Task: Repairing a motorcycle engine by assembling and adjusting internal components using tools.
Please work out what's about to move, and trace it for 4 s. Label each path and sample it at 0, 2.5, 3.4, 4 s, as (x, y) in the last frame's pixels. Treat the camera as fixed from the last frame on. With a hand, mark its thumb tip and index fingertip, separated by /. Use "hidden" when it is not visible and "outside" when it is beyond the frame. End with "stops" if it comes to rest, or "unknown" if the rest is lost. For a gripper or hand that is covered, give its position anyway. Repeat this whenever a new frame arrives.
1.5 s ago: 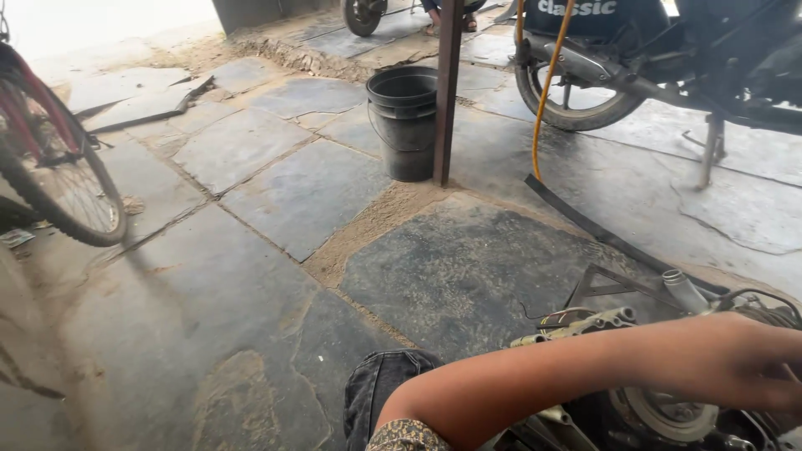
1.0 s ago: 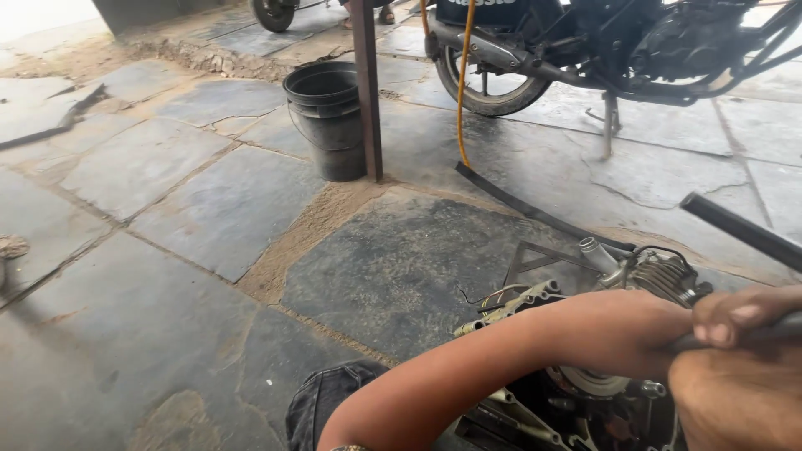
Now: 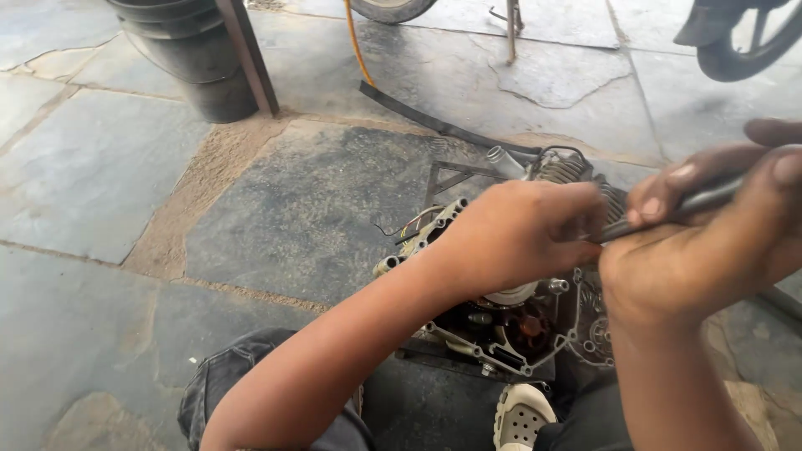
steel T-handle socket wrench: (714, 197) (682, 209) (704, 184) (684, 166)
left hand: (593, 254)/(587, 220) (623, 255)/(635, 217) (593, 239)/(613, 207) (563, 244)/(558, 224)
right hand: outside/(720, 165) (713, 183)/(704, 199) (748, 174)/(665, 170) (732, 130)/(674, 134)

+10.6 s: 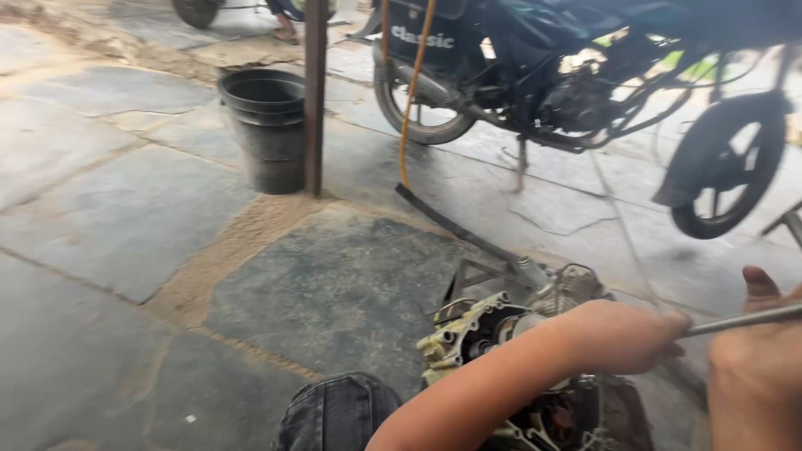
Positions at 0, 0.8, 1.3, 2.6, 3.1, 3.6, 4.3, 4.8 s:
steel T-handle socket wrench: (764, 317) (734, 358) (737, 345) (743, 419) (734, 377) (763, 363) (761, 365) (653, 394)
left hand: (675, 356)/(670, 341) (609, 352)/(622, 345) (615, 372)/(618, 359) (596, 382)/(599, 377) (604, 365)/(607, 365) (607, 368)/(615, 360) (612, 366)/(609, 362) (598, 397)/(601, 387)

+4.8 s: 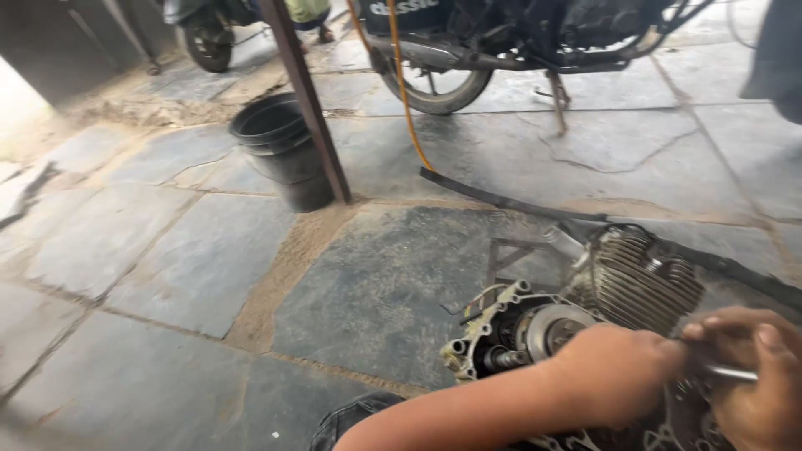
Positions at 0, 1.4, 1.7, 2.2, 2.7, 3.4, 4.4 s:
steel T-handle socket wrench: (746, 375) (734, 381) (733, 382) (743, 373) (763, 362) outside (776, 391)
left hand: (666, 386)/(670, 372) (667, 385)/(681, 363) (672, 393)/(690, 366) (689, 388)/(700, 354) (687, 374)/(667, 354) (670, 364)/(659, 333) (577, 341)/(577, 341)
right hand: (768, 337)/(720, 341) (757, 355)/(708, 354) (754, 354)/(708, 356) (765, 345)/(721, 342) (773, 349)/(750, 343) outside/(753, 327) outside

